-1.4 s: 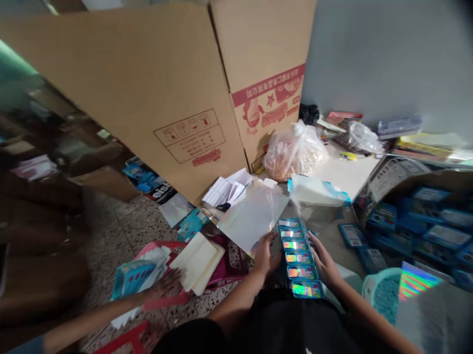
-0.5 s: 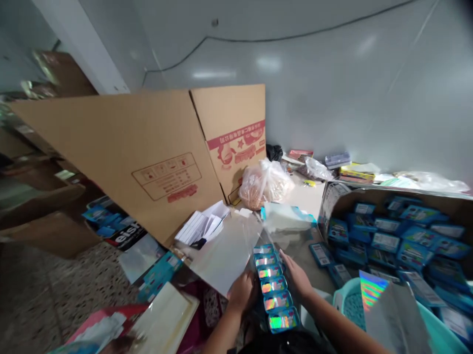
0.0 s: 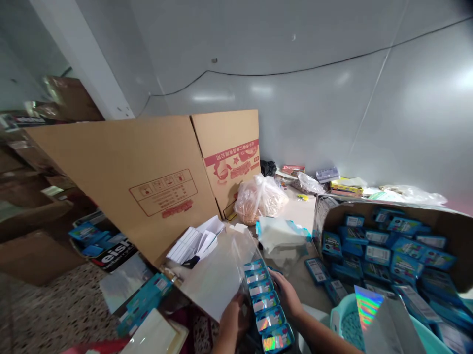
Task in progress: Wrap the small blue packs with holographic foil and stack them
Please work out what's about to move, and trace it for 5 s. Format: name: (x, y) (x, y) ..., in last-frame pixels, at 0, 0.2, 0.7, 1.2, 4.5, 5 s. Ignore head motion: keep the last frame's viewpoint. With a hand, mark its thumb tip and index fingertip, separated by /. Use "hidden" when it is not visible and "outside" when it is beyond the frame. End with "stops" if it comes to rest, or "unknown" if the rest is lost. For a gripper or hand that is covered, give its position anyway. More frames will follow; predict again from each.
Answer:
row of small blue packs: (266, 306) (266, 312) (269, 307) (269, 306) hidden (266, 293)
right hand: (271, 284)/(266, 271) (275, 287)/(271, 281) (278, 286)/(275, 290) (279, 294)/(276, 297) unknown

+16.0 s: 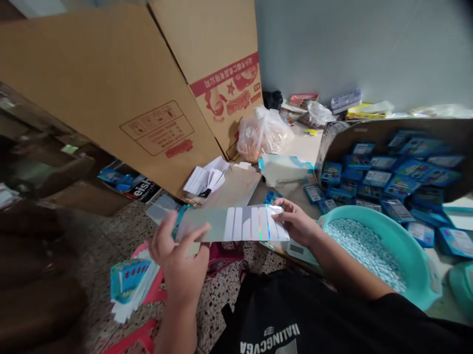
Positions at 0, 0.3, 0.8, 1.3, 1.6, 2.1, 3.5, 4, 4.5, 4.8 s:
holographic foil sticker sheet: (233, 223) (236, 205) (255, 218) (249, 234) (249, 220) (301, 206) stops
small holographic foil strip: hidden hidden hidden hidden hidden (292, 208) (271, 235) (270, 235) (268, 236) (265, 223)
left hand: (204, 234)/(202, 226) (227, 212)/(218, 202) (235, 226)/(249, 212) (241, 229)/(246, 217) (239, 221)/(239, 209) (303, 206)/(296, 196) (273, 235)/(273, 237) (273, 240)/(269, 230) (270, 240)/(268, 227) (268, 232)/(270, 221)
right hand: (274, 215)/(277, 203) (250, 232)/(252, 210) (267, 212)/(256, 204) (265, 218)/(254, 219) (286, 226)/(291, 225) (336, 203)/(330, 188) (283, 240)/(271, 221) (275, 240)/(267, 236) (269, 238)/(266, 238) (266, 223)/(265, 226)

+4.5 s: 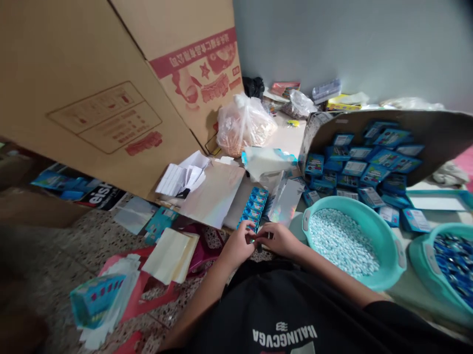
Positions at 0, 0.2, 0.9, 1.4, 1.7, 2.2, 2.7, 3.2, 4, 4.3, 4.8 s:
small holographic foil strip: (255, 237) (251, 223) (238, 227) (238, 225) (241, 226) (238, 226) (239, 226) (238, 225) (239, 226) (239, 227) (243, 225)
left hand: (257, 241)/(254, 227) (255, 233)/(256, 221) (237, 229)/(238, 231) (237, 224)/(238, 221) (238, 224)/(237, 223) (231, 223)/(232, 223) (235, 225)/(234, 225) (235, 223)/(235, 223) (235, 223)/(235, 224) (236, 224)/(236, 225) (235, 230)/(235, 229)
right hand: (256, 239)/(253, 239) (253, 224)/(252, 227) (241, 225)/(244, 228) (244, 224)/(245, 226) (248, 227)/(247, 229) (245, 224)/(245, 223) (249, 221)/(245, 225) (241, 226)/(242, 226) (245, 227)/(246, 231) (247, 227)/(248, 230) (265, 214)/(270, 213)

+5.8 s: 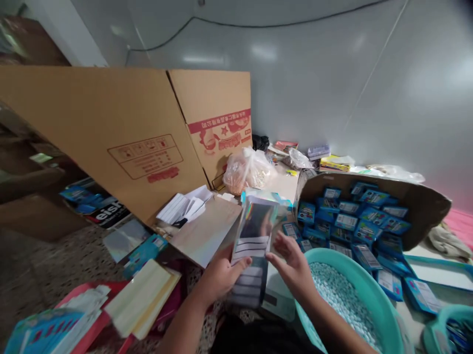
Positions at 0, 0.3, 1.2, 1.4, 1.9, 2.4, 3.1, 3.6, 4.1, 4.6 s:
holographic foil sticker sheet: (252, 246) (250, 267) (228, 260) (230, 254) (228, 250) (237, 243) (287, 248) stops
small holographic foil strip: hidden hidden hidden hidden hidden hidden (214, 246) (222, 237) (220, 238) (223, 252)
left hand: (250, 256)/(251, 244) (251, 277)/(252, 258) (216, 250)/(218, 239) (224, 253)/(223, 240) (219, 250)/(218, 238) (225, 262)/(226, 261) (218, 248)/(222, 235) (212, 242)/(221, 229) (218, 241)/(226, 240) (223, 252)/(227, 253)
right hand: (267, 254)/(269, 236) (266, 247)/(266, 232) (239, 244)/(229, 239) (241, 241)/(229, 237) (239, 239)/(228, 235) (253, 227)/(242, 229) (277, 227)/(274, 216) (223, 250)/(218, 232) (221, 232)/(222, 233) (225, 248)/(229, 250)

